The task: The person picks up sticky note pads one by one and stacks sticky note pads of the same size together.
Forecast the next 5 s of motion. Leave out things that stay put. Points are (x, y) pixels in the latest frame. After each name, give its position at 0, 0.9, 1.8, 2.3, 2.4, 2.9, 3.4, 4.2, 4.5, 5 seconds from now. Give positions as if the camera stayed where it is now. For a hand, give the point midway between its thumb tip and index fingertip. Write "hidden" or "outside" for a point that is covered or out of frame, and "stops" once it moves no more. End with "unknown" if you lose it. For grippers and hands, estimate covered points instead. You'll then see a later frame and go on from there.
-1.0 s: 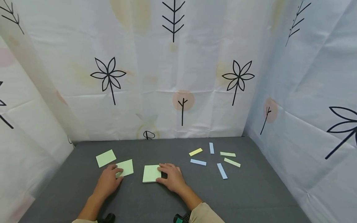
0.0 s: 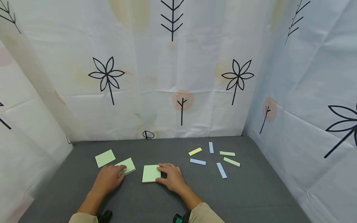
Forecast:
green square sticky note pad: (126, 167) (125, 168) (124, 168) (126, 168) (126, 169) (130, 168) (140, 172) (145, 172) stops
left hand: (123, 172) (119, 168) (115, 168) (116, 166) (116, 165) (118, 163) (128, 165) (139, 164) (141, 164) (142, 164)

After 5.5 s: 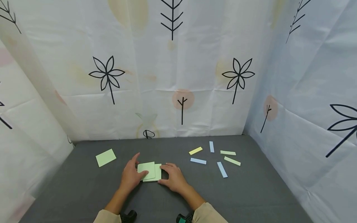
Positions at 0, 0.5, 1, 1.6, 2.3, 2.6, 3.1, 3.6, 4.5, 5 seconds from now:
left hand: (141, 163) (142, 163) (146, 164) (148, 164) (147, 165) (147, 165) (147, 165) (143, 162) (122, 160) (112, 161)

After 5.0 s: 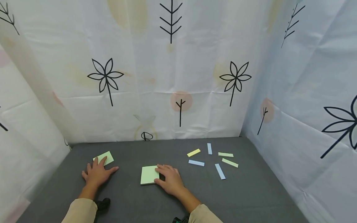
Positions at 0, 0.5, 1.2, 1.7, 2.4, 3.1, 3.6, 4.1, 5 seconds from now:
green square sticky note pad: (103, 160) (107, 160) (119, 165) (121, 166) (122, 166) (122, 165) (123, 168) stops
left hand: (110, 163) (112, 166) (121, 173) (119, 172) (119, 172) (122, 165) (125, 169) (121, 174) (121, 175)

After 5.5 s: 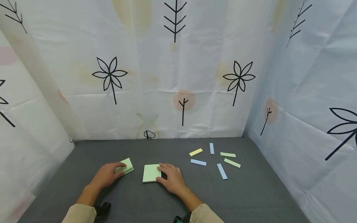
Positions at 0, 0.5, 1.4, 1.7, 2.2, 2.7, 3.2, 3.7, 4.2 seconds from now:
green square sticky note pad: (124, 167) (123, 168) (123, 168) (124, 168) (130, 167) (142, 171) (146, 172) stops
left hand: (124, 171) (123, 170) (114, 167) (114, 165) (117, 160) (131, 164) (138, 164) (142, 164) (142, 164)

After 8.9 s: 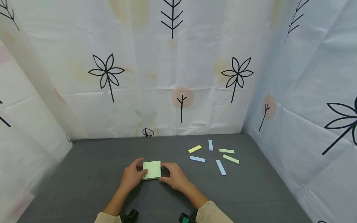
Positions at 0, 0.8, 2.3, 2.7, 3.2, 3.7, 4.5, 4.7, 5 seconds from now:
narrow blue sticky note pad: (197, 159) (197, 159) (187, 163) stops
right hand: (159, 172) (181, 163) (184, 161) (182, 161) (184, 167) (185, 170) (186, 168) stops

